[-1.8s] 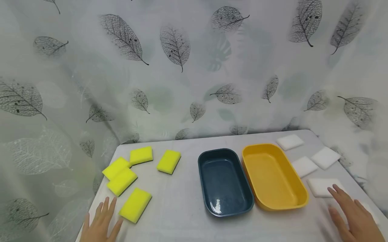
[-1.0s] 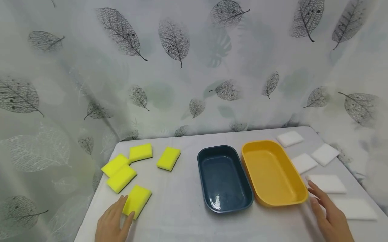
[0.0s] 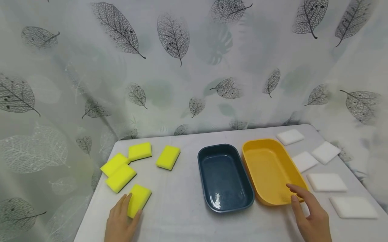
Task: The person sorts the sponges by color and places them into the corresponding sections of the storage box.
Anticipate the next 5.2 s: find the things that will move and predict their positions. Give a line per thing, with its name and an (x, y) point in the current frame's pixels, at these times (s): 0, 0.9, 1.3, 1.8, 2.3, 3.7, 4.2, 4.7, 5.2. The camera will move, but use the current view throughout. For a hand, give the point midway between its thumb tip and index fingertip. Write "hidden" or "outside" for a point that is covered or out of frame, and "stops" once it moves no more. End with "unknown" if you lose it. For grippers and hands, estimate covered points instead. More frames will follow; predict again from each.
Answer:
yellow sponge: (139, 201) (142, 196) (152, 190) (165, 185) (181, 181) (212, 172) (218, 174) (224, 183) (224, 190)
left hand: (137, 203) (142, 199) (152, 194) (166, 188) (182, 185) (212, 177) (219, 177) (225, 187) (224, 194)
right hand: (292, 190) (250, 203) (248, 205) (248, 204) (250, 203) (252, 197) stops

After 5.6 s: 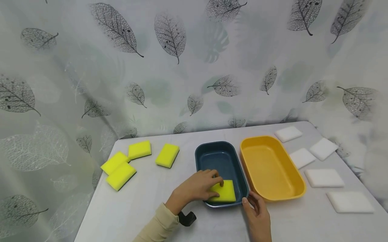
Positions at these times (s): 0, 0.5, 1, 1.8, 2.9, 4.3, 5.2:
left hand: (223, 191) (224, 191) (219, 178) (189, 155) (171, 153) stops

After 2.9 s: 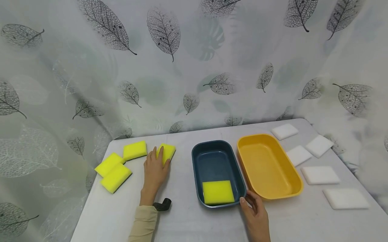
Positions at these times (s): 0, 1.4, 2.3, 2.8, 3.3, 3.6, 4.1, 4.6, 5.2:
yellow sponge: (166, 154) (167, 154) (170, 155) (174, 153) (185, 152) (191, 152) (203, 154) (210, 157) (213, 163)
left hand: (167, 154) (166, 157) (167, 155) (169, 152) (177, 150) (183, 149) (194, 150) (202, 152) (206, 156)

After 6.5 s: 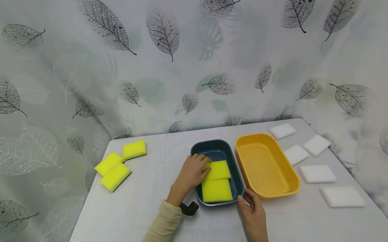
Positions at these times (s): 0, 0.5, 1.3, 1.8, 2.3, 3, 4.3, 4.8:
left hand: (213, 166) (220, 169) (216, 171) (216, 171) (211, 164) (181, 158) (134, 164) (114, 171)

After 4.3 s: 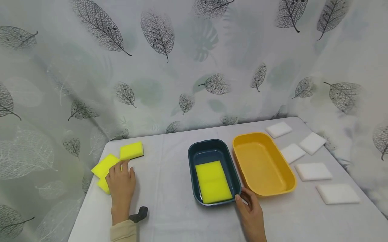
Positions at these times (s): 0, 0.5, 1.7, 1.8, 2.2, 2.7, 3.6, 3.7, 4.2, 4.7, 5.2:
yellow sponge: (107, 184) (117, 175) (112, 178) (112, 178) (112, 179) (114, 179) (123, 173) (124, 173) (134, 167) (153, 158) (169, 152)
left hand: (131, 165) (110, 173) (104, 184) (104, 184) (103, 185) (102, 183) (114, 176) (115, 175) (125, 168) (145, 158) (161, 152)

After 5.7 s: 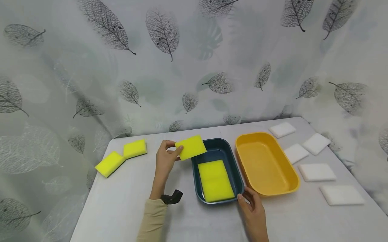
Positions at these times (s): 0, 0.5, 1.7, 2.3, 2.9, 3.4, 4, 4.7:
yellow sponge: (191, 148) (202, 149) (209, 153) stops
left hand: (181, 145) (195, 144) (202, 149) (205, 157) (208, 165) (209, 168) (207, 164) (176, 150)

